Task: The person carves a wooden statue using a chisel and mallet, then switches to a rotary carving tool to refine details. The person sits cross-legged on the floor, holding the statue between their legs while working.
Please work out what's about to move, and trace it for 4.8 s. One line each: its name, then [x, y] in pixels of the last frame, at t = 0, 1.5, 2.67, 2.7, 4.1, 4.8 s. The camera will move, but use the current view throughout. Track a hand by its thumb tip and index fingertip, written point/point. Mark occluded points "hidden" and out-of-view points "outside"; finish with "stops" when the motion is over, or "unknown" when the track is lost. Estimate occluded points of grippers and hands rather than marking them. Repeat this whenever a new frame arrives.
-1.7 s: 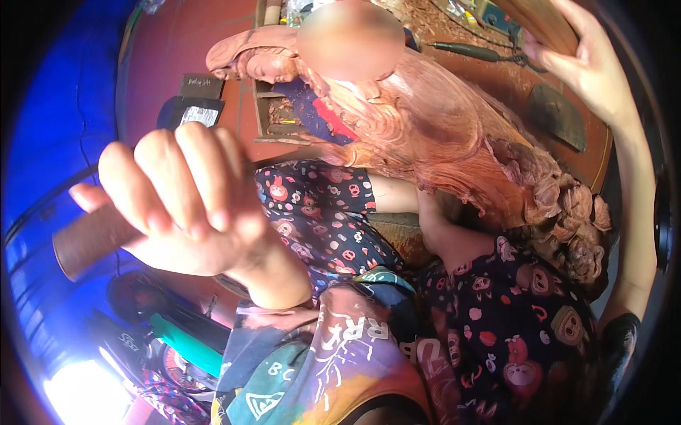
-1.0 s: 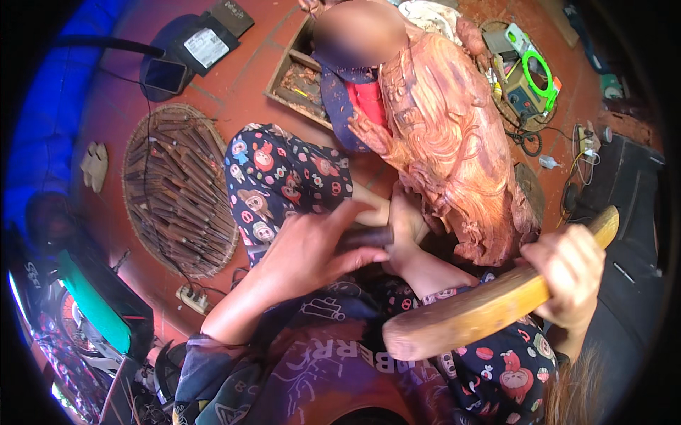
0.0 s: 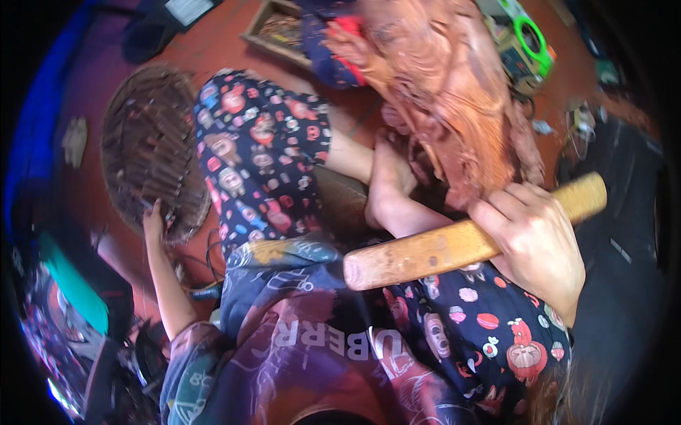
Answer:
flat wooden mallet: [477, 238] [476, 225] [465, 251] [466, 252] [459, 249] [458, 249]
dark-handled chisel with metal ferrule: hidden hidden [264, 115] [268, 114] [290, 107] [292, 104]
left hand: [158, 198]/[162, 204] [177, 208]/[179, 209] [326, 110]/[306, 110] [336, 101]/[315, 101] [351, 89]/[335, 93] [346, 82]/[333, 83]
right hand: [494, 233]/[491, 217] [501, 238]/[495, 204] [487, 250]/[483, 222] [488, 253]/[485, 224] [487, 246]/[480, 216] [485, 248]/[475, 210]

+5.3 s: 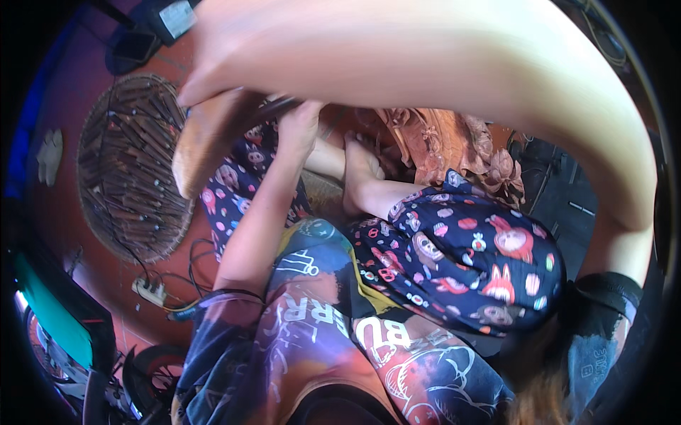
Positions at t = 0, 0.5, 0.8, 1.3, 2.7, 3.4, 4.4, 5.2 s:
flat wooden mallet: [213, 127] [203, 153] [211, 163] [193, 177] [437, 248] [428, 245] [413, 238] [421, 217]
dark-handled chisel with metal ferrule: hidden hidden hidden hidden [293, 126] [292, 124] [310, 134] [308, 136]
left hand: [320, 91]/[324, 89] [322, 93]/[317, 85] [327, 96]/[323, 92] [309, 92]/[298, 97] [343, 94]/[327, 97] [341, 93]/[325, 94] [349, 89]/[341, 93] [334, 85]/[327, 90]
right hand: [419, 108]/[346, 95] [337, 83]/[280, 81] [331, 89]/[274, 87] [292, 95]/[241, 97] [408, 274]/[370, 246] [422, 264]/[386, 238] [417, 221]/[378, 205] [429, 207]/[396, 207]

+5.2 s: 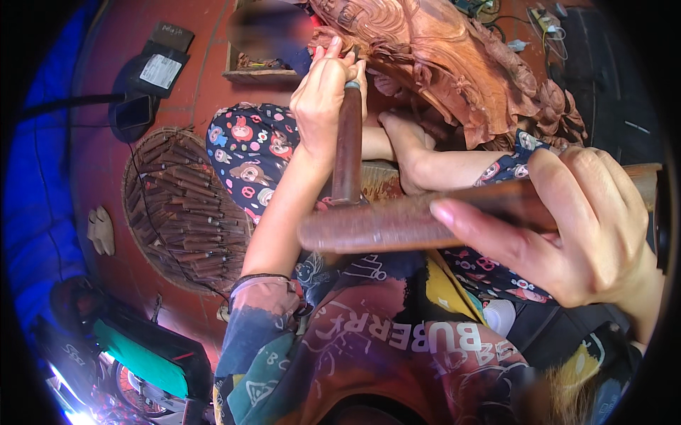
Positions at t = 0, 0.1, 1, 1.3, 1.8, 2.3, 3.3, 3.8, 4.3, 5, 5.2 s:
flat wooden mallet: [484, 212] [518, 243] [558, 209] [532, 236] [519, 230] [516, 208] [546, 211] [535, 200] [532, 198] [562, 187] [565, 182]
dark-handled chisel with metal ferrule: [349, 125] [357, 124] [381, 132] [358, 122] [354, 118] [371, 127] [397, 118] [387, 119] [385, 121] [422, 109] [422, 117]
left hand: [358, 63]/[352, 71] [379, 67]/[371, 74] [412, 235]/[399, 187] [362, 160]/[353, 164] [359, 144]/[351, 154] [384, 151]/[374, 155] [426, 139]/[414, 150] [404, 159]/[399, 162] [400, 154]/[395, 160] [446, 123]/[442, 134] [453, 145]/[434, 136]
right hand: [495, 193]/[447, 209] [506, 199]/[479, 233] [563, 165]/[571, 182] [537, 199]/[544, 207] [529, 205]/[527, 192] [538, 173]/[540, 157] [549, 145]/[564, 151] [543, 153]/[553, 143] [542, 160]/[543, 154] [561, 133]/[578, 130] [556, 132]/[575, 128]

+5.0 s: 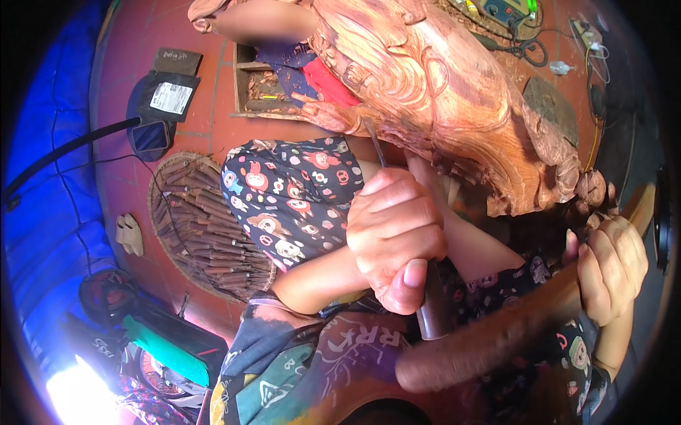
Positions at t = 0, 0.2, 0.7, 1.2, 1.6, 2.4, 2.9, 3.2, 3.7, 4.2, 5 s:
flat wooden mallet: [548, 306] [553, 302] [550, 298] [546, 294] [552, 295] [638, 156] hidden hidden hidden hidden hidden
dark-handled chisel with metal ferrule: [404, 228] [407, 227] [412, 223] [396, 215] [391, 226] [504, 131] [465, 94] [469, 98] [468, 97] [451, 68] [440, 71]
left hand: [420, 269]/[428, 243] [431, 273]/[420, 244] [425, 299]/[447, 237] [440, 339]/[458, 246] [450, 336]/[419, 284] [605, 207]/[575, 138] [589, 125]/[549, 70] [592, 134]/[550, 79] [584, 121]/[539, 91] [554, 37]/[521, 18] [564, 15]/outside
right hand: [573, 230]/[589, 250] [568, 229]/[586, 244] [567, 228]/[584, 243] [567, 226]/[579, 243] [560, 236]/[575, 262] unknown

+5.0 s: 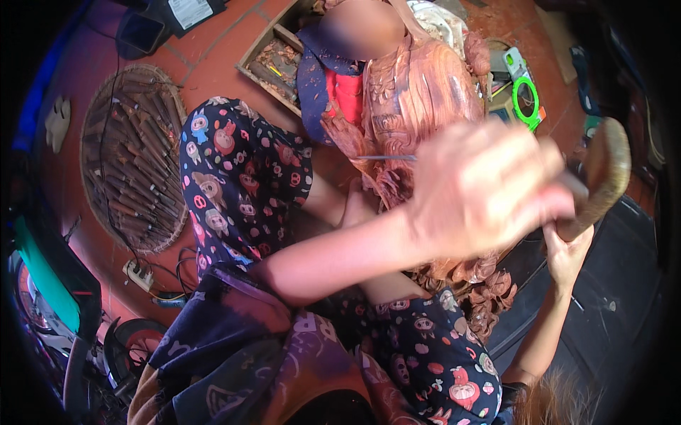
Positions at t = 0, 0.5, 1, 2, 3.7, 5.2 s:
flat wooden mallet: [598, 183] [533, 145] [508, 149] [524, 165] [534, 232] [520, 196]
dark-handled chisel with metal ferrule: [468, 172] [431, 202] [440, 231] [468, 232] [414, 250] [173, 95]
right hand: [549, 215]/[561, 200] [527, 208]/[544, 172] [515, 220]/[531, 182] [516, 216]/[533, 180] [521, 261]/[537, 229] [518, 211]/[524, 187]

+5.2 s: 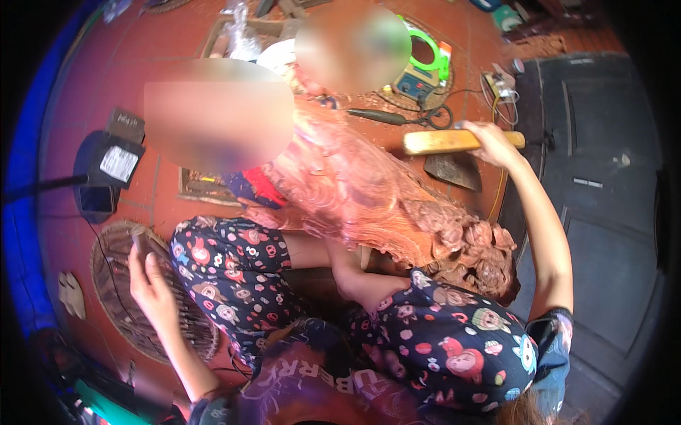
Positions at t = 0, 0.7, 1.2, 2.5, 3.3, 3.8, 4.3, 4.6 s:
flat wooden mallet: [463, 140] [400, 141] [353, 102] [356, 126] [356, 126] [356, 126] [356, 126] hidden
dark-handled chisel with metal ferrule: [144, 255] [161, 328] hidden hidden hidden hidden hidden hidden
corded rotary carving handpiece: [378, 116] [378, 116] hidden [365, 118] hidden hidden outside [296, 31]
left hand: [157, 261]/[147, 247] [165, 325]/[156, 332] [163, 319]/[153, 333] [153, 309]/[151, 310] [117, 242]/[117, 234] [246, 225]/[282, 182] outside/[351, 44] [423, 37]/[348, 72]
right hand: [475, 151]/[465, 127] [418, 161]/[403, 129] [364, 133]/[359, 95] [374, 130]/[360, 123] unknown

